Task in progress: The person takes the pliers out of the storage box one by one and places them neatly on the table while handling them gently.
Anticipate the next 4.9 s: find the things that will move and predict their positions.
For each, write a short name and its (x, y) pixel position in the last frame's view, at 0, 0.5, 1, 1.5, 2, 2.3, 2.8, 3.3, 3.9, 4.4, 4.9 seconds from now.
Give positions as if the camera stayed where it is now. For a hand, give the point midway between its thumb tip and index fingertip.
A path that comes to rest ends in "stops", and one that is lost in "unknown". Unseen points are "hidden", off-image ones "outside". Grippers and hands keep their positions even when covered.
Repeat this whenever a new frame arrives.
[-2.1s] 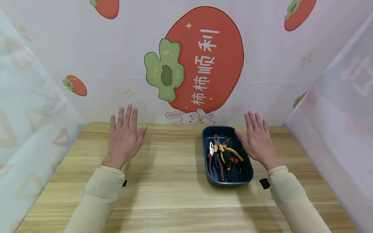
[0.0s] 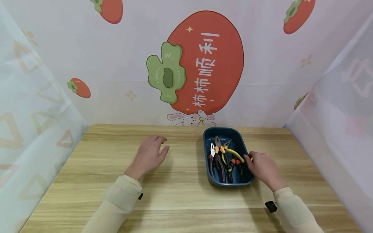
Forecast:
left hand: (164, 144) (173, 146) (184, 147) (198, 148) (208, 148) (212, 148) (218, 148) (221, 145) (223, 144) (222, 146) (224, 151)

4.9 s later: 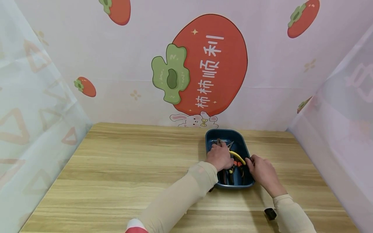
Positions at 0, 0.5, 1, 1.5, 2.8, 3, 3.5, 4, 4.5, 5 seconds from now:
orange and black combination pliers: (221, 152) (222, 152) (222, 152) (222, 151) (213, 130) (207, 127) (194, 126) (187, 130) (186, 133) (188, 135)
left hand: (225, 152) (228, 154) (228, 155) (229, 155) (219, 131) (213, 128) (200, 127) (192, 132) (190, 134) (187, 141)

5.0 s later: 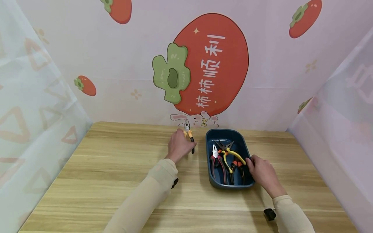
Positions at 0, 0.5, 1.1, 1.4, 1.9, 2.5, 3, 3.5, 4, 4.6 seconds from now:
orange and black combination pliers: (188, 135) (190, 139) (192, 142) (192, 143) stops
left hand: (188, 140) (190, 144) (191, 145) stops

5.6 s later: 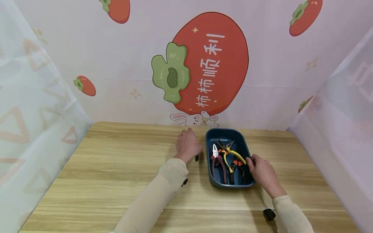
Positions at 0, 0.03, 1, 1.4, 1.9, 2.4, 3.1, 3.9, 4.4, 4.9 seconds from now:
left hand: (193, 139) (193, 138) (209, 136) (217, 137) (227, 141) (234, 145) (236, 152) (232, 158) (235, 155) (236, 149)

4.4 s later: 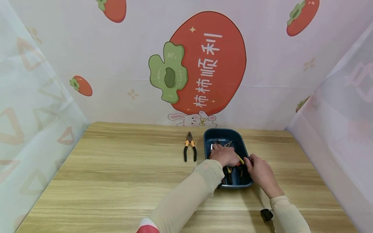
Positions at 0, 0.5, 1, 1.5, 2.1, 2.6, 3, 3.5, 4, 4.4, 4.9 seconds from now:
yellow and black needle-nose pliers: (227, 153) (227, 153) (228, 153) (229, 151) (229, 151) (228, 150) (229, 148) (231, 147) (235, 144) (233, 146) (226, 150)
left hand: (233, 155) (234, 150) (234, 149) (237, 150) (238, 152) (237, 149) (237, 153) (240, 151) (243, 151) (238, 149) (230, 145)

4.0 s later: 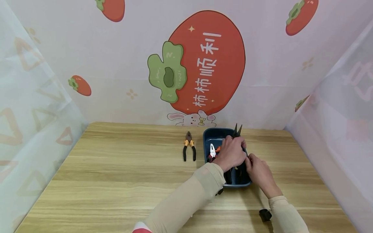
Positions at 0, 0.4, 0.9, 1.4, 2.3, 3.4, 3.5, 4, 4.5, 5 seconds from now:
yellow and black needle-nose pliers: (234, 144) (233, 146) (226, 150) (225, 153) (221, 154) (226, 148) (228, 148) (231, 140) (224, 132) (212, 127)
left hand: (242, 151) (237, 148) (229, 145) (232, 153) (231, 163) (231, 155) (231, 154) (229, 149) (222, 139) (211, 132)

